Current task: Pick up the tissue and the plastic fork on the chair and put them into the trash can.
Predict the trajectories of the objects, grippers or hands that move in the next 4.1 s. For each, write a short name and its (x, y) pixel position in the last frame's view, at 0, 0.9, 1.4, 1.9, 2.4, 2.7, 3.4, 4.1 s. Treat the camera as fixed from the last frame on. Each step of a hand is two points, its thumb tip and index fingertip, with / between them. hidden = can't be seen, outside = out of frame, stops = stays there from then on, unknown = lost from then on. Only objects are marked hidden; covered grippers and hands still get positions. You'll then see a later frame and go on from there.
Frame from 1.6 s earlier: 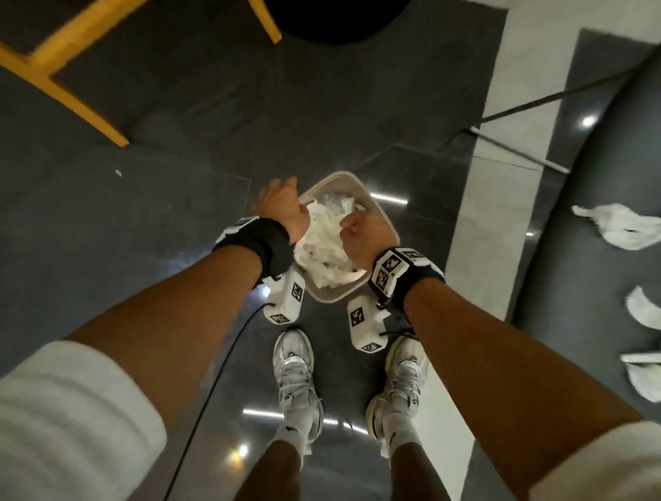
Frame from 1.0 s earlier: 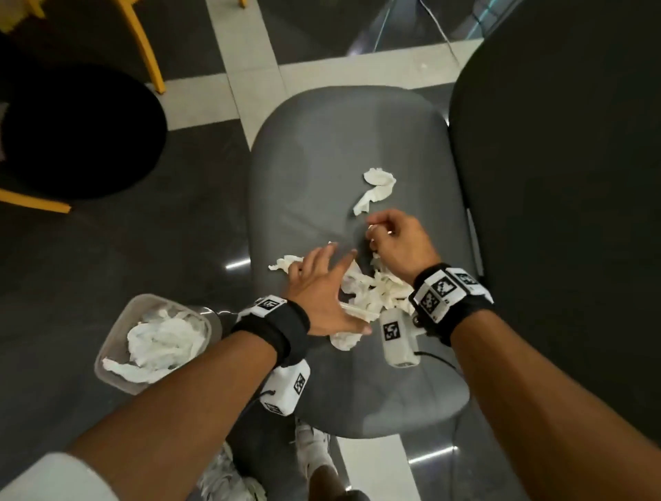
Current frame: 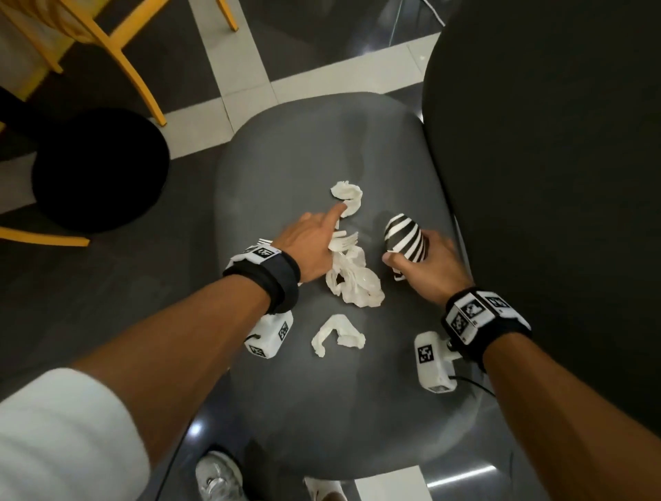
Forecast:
bunch of white tissues and plastic cutlery: (351, 271) (275, 249) (227, 268) (75, 370) (104, 336) (112, 335) (154, 350) (153, 352)
black and white striped paper cup: (405, 242) (312, 325) (266, 283) (119, 369) (195, 281) (239, 268) (179, 341) (164, 366)
twisted white tissue: (348, 197) (329, 245) (283, 256) (237, 266) hidden hidden hidden hidden
left hand: (327, 250)/(340, 208) (259, 253)/(257, 263) (218, 273)/(205, 290) (83, 374)/(95, 372) (107, 340)/(108, 352) (112, 342)/(116, 352) (167, 366)/(176, 368) (158, 373)/(151, 365)
right hand: (384, 257)/(414, 231) (319, 343)/(314, 302) (259, 300)/(265, 273) (120, 384)/(123, 358) (200, 289)/(200, 265) (241, 271)/(242, 264) (176, 358)/(189, 341) (168, 373)/(172, 347)

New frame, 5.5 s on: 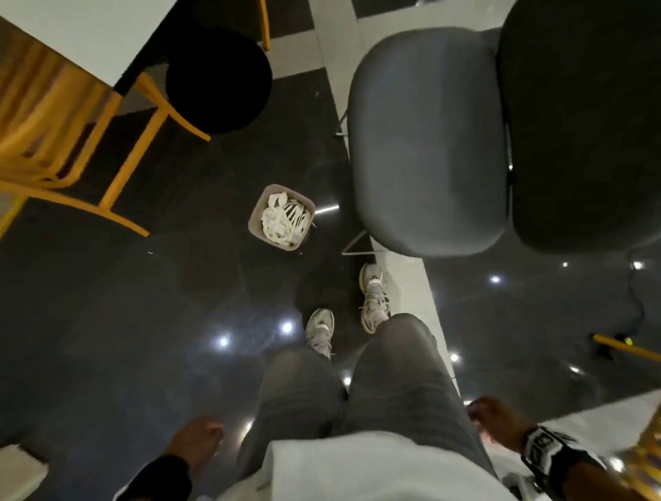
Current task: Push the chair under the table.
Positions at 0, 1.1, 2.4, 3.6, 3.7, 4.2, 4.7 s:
left hand: (224, 439)/(229, 443) (432, 364)/(431, 374) outside outside outside outside outside
right hand: (476, 422)/(476, 431) outside outside outside outside outside outside

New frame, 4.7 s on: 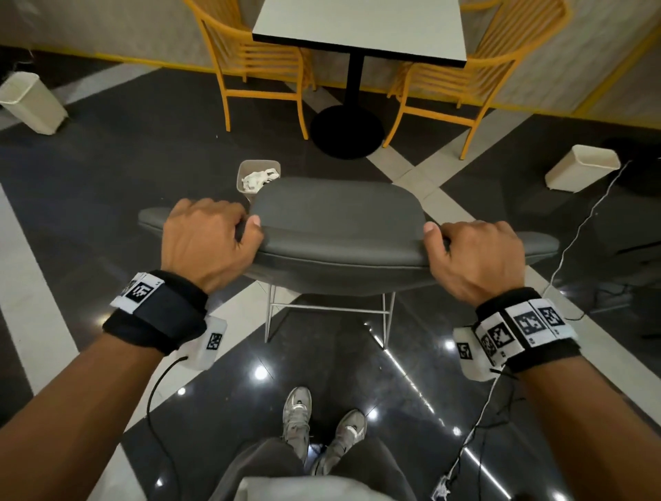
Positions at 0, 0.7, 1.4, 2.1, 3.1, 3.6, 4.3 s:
grey padded chair: (341, 243) (341, 243) (341, 243) (341, 243) (341, 243) (347, 70) (339, 32)
left hand: (253, 218)/(233, 237) (249, 175)/(239, 191) (262, 102)/(254, 119) (275, 44)/(269, 61) outside outside (285, 53)/(285, 36)
right hand: (432, 223)/(452, 260) (433, 183)/(445, 214) (417, 109)/(432, 139) (410, 55)/(425, 80) outside/(417, 12) outside/(416, 12) (382, 65)/(383, 63)

